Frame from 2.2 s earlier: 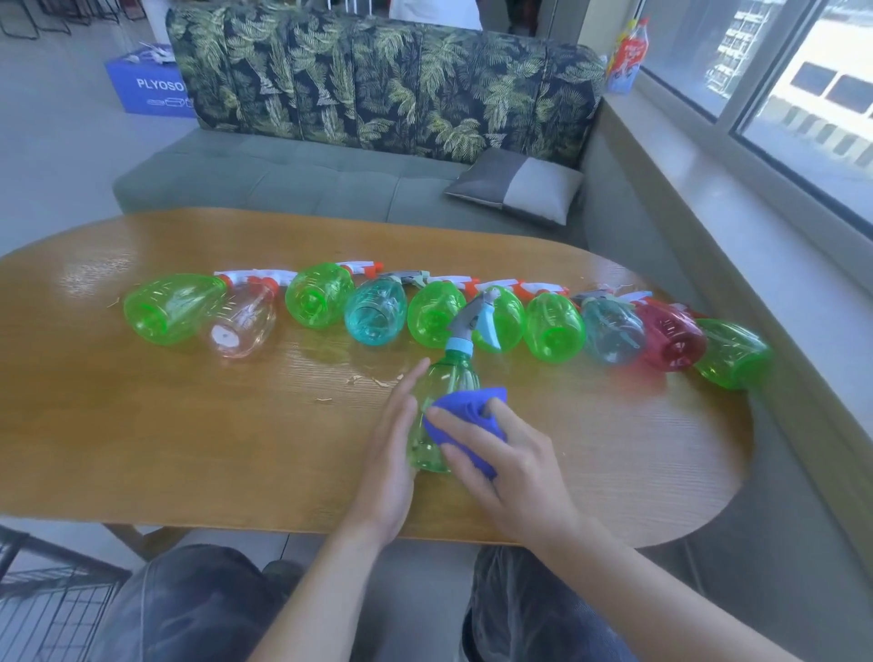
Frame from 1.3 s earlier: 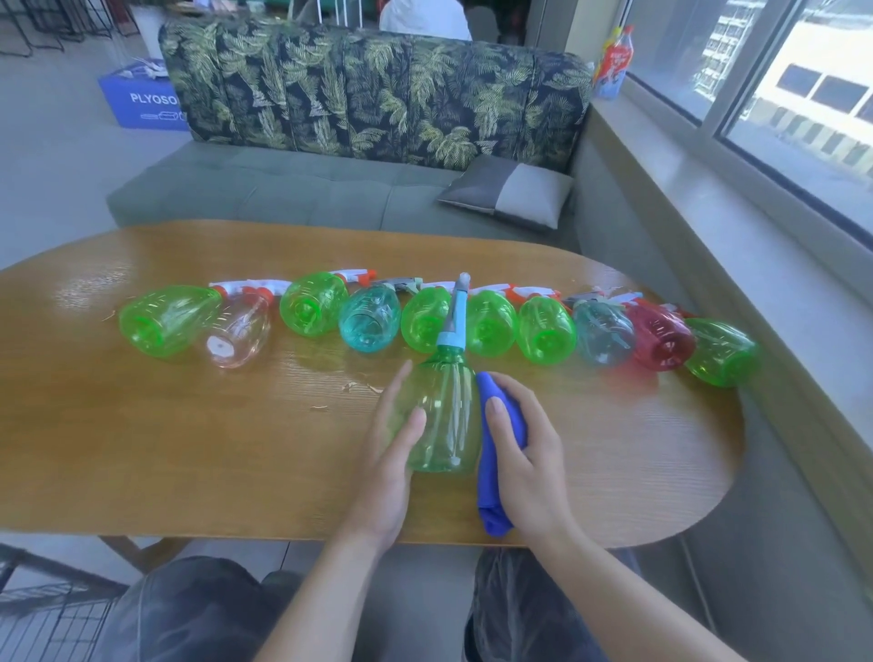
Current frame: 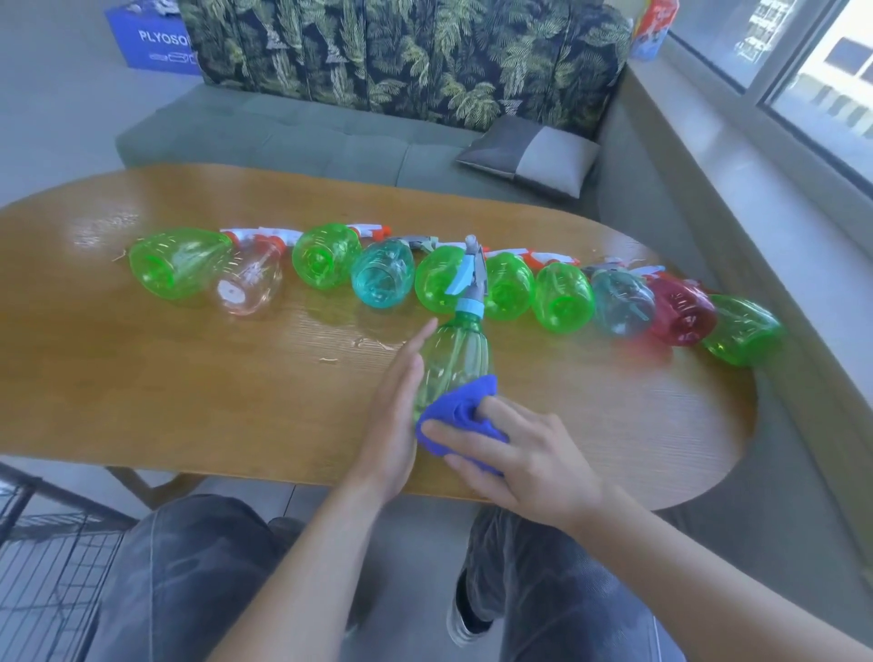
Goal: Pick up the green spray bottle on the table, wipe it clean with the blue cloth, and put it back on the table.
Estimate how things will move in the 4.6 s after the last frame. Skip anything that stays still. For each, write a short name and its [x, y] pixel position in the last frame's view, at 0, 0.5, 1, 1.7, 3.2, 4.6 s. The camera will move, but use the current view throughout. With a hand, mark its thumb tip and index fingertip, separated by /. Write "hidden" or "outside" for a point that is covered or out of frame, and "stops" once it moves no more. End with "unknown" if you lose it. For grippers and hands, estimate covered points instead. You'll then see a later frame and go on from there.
blue cloth: [461, 418] [466, 382] [488, 339] [507, 380] [501, 336] [482, 393]
right hand: [453, 435]/[433, 411] [449, 390]/[437, 365] [474, 326]/[463, 301] [497, 376]/[484, 350] [484, 330]/[473, 304] [475, 398]/[459, 373]

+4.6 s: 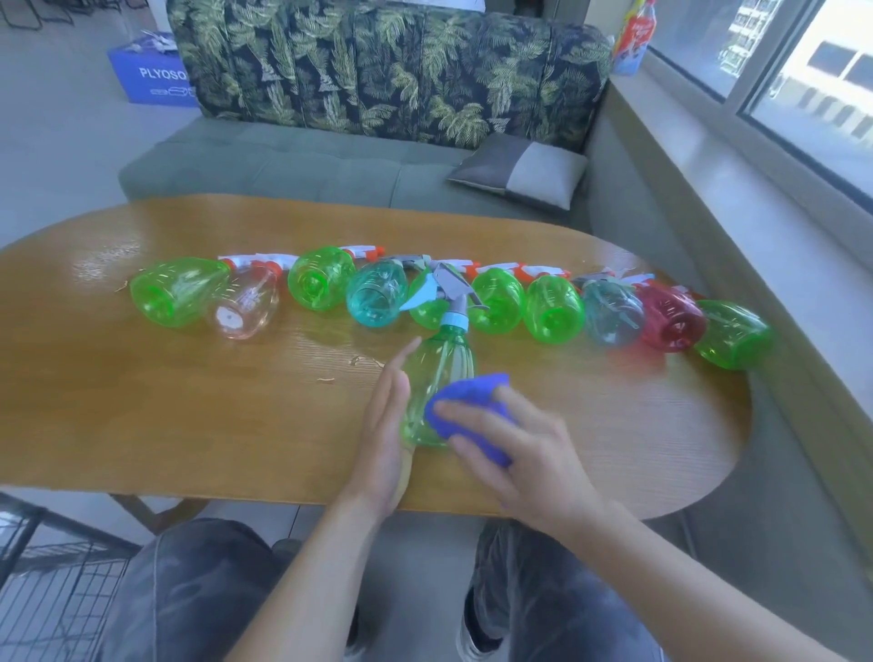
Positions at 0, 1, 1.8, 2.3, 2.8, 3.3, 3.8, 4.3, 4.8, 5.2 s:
green spray bottle with grey and blue trigger: [441, 374] [443, 381] [446, 389] [451, 393] [455, 388] [450, 391] [451, 389] [448, 390] [445, 391] [454, 393]
blue cloth: [471, 410] [497, 345] [482, 313] [467, 304] [490, 290] [487, 330] [506, 305] [556, 332] [524, 327] [512, 264]
left hand: [421, 364]/[425, 335] [469, 413]/[431, 334] [469, 428]/[436, 346] [474, 432]/[442, 350] [476, 432]/[441, 351] [470, 431]/[438, 349] [475, 433]/[444, 344] [471, 429]/[440, 345] [471, 433]/[439, 349] [478, 439]/[448, 351]
right hand: [463, 415]/[448, 391] [480, 336]/[471, 313] [468, 318]/[458, 301] [454, 310]/[445, 293] [478, 297]/[468, 281] [475, 340]/[462, 321] [475, 272]/[461, 253] [518, 305]/[503, 304] [493, 291]/[478, 280] [500, 270]/[488, 255]

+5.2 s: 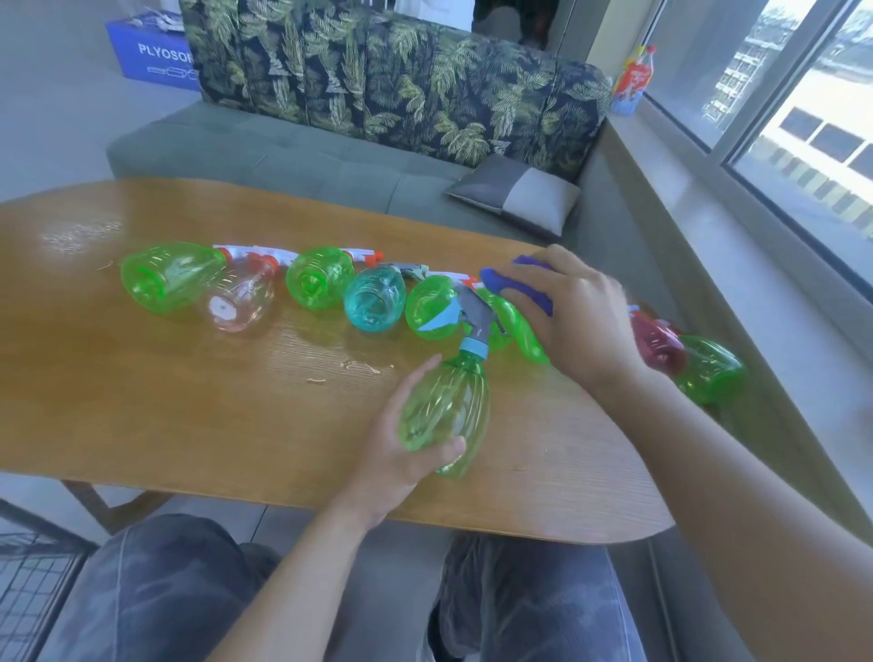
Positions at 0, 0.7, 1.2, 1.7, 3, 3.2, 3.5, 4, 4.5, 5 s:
green spray bottle with grey and blue trigger: [450, 403] [444, 398] [434, 383] [445, 387] [442, 389] [444, 390] stops
blue cloth: [518, 283] [511, 289] [492, 459] [497, 458] [500, 454] [520, 384] [491, 337] [478, 336] [508, 318] [482, 330]
left hand: [470, 450]/[447, 361] [466, 441]/[437, 356] [433, 417]/[418, 352] [454, 409]/[432, 355] [460, 412]/[424, 343] [456, 406]/[427, 343] [454, 408]/[427, 346] [448, 410]/[426, 345] [464, 414]/[437, 347] [460, 415]/[434, 348]
right hand: [506, 287]/[495, 271] [502, 288]/[496, 271] [491, 418]/[487, 392] [498, 417]/[493, 391] [493, 416]/[493, 388] [508, 360]/[507, 336] [485, 341]/[476, 322] [468, 344]/[458, 323] [500, 317]/[493, 300] [469, 332]/[461, 316]

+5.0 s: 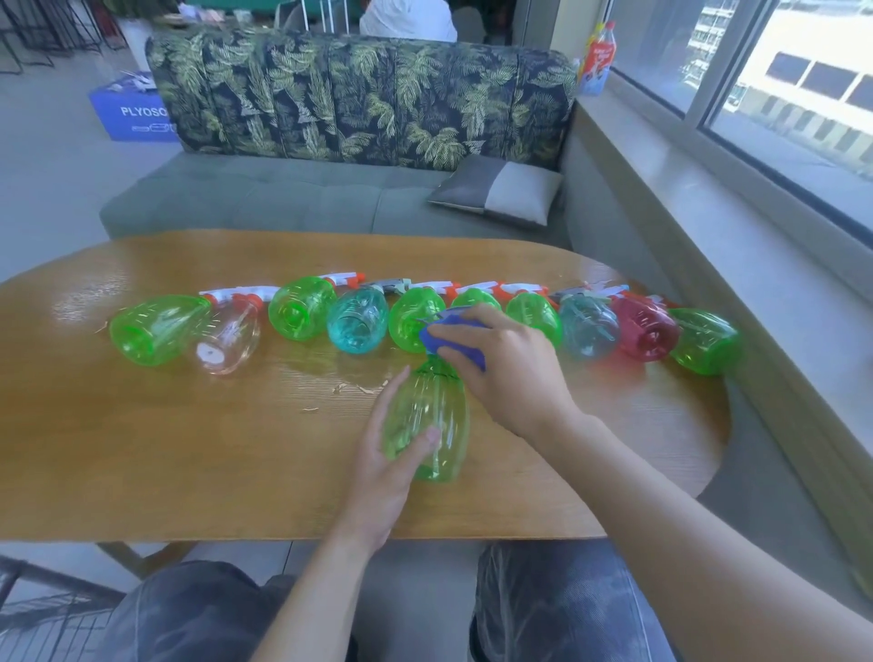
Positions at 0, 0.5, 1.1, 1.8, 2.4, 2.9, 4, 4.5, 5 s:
green spray bottle with grey and blue trigger: [428, 410] [432, 409] [427, 409] [428, 413] [422, 405] [426, 390] [423, 340] [415, 363] [393, 361]
blue cloth: [457, 338] [482, 324] [509, 326] [533, 353] [547, 359] [517, 423] [440, 381] [450, 338] [450, 344]
left hand: [442, 427]/[411, 364] [446, 428]/[418, 364] [439, 426]/[409, 361] [441, 433]/[415, 365] [431, 419]/[401, 360] [442, 444]/[388, 328] [451, 420]/[418, 298] [468, 409]/[409, 292] [447, 406]/[391, 291]
right hand: [444, 343]/[434, 328] [472, 323]/[462, 308] [496, 325]/[488, 308] [509, 316]/[503, 297] [526, 318]/[517, 299] [492, 370]/[478, 345] [430, 397]/[404, 376] [442, 345]/[420, 327] [439, 360]/[413, 347]

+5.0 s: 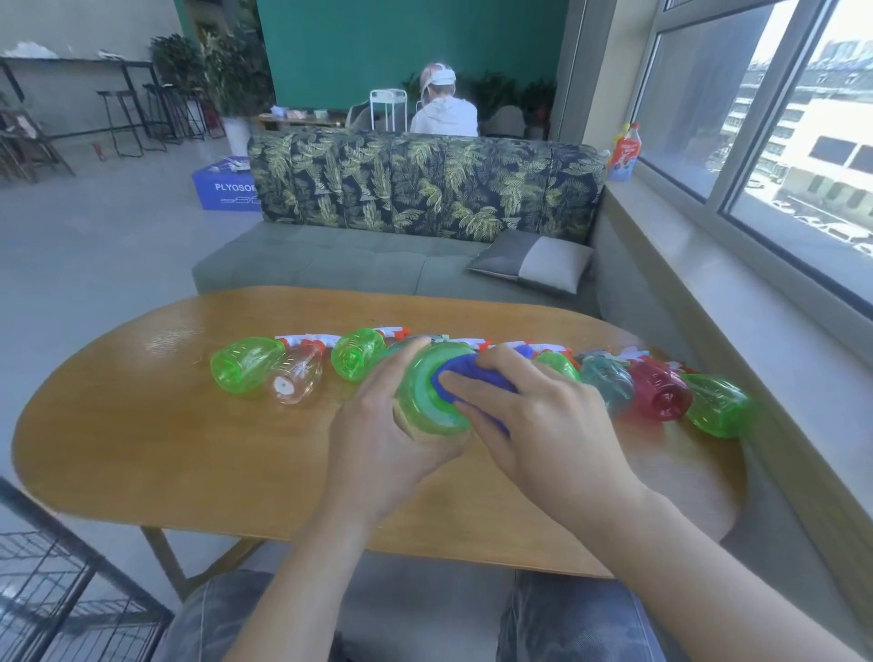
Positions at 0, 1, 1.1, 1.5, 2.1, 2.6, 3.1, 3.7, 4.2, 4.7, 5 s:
green spray bottle with grey and blue trigger: [436, 388] [218, 350] [203, 362] [171, 422] [153, 366] [146, 351] stops
blue cloth: [477, 378] [350, 422] [336, 427] [292, 445] [294, 405] [295, 395] [330, 386] [362, 400] [487, 450] [498, 476] [500, 477]
green spray bottle with red and white trigger: [248, 364] [248, 364] [248, 364] [248, 364] [248, 364] [248, 364] [248, 364] [233, 340] [432, 395] [446, 424] [447, 433]
left hand: [474, 430]/[436, 339] [246, 388]/[183, 324] [248, 403]/[160, 333] [226, 445]/[158, 408] [191, 396]/[130, 364] [183, 383]/[108, 356] [249, 389]/[193, 348] [255, 353]/[201, 326] [446, 432]/[399, 365] [468, 456]/[429, 387] [434, 425]/[426, 394]
right hand: [469, 389]/[451, 379] [322, 368]/[305, 352] [309, 374]/[293, 359] [270, 406]/[256, 391] [280, 377]/[268, 366] [280, 369]/[269, 359] [312, 357]/[302, 347] [344, 366]/[334, 353] [479, 403]/[468, 390] [494, 434]/[490, 418] [496, 438]/[490, 415]

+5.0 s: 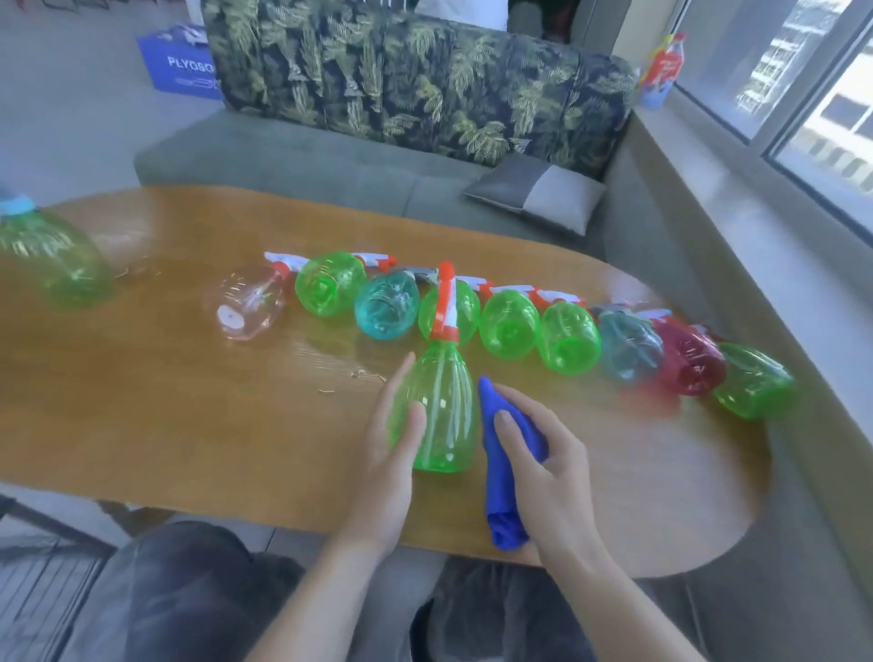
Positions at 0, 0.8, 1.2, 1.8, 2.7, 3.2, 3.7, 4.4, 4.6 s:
blue cloth: [503, 461] [436, 441] [474, 382] [490, 390] [487, 397] [435, 484] [497, 453] [461, 384] [453, 424]
green spray bottle with red and white trigger: [439, 400] [431, 397] [438, 415] [437, 418] [439, 420] [433, 414] [442, 411] [427, 415] [433, 404]
left hand: [427, 395]/[417, 350] [374, 389]/[417, 361] [388, 396]/[431, 365] [372, 396]/[425, 368] [378, 394]/[429, 371] [368, 392]/[420, 372] [439, 420]/[419, 361] [398, 390]/[424, 362] [401, 396]/[421, 368]
right hand: [503, 412]/[497, 383] [429, 463]/[406, 444] [454, 357]/[441, 340] [477, 375]/[459, 354] [471, 370]/[454, 347] [416, 507]/[396, 484] [488, 406]/[493, 377] [447, 368]/[432, 349] [433, 430]/[421, 401]

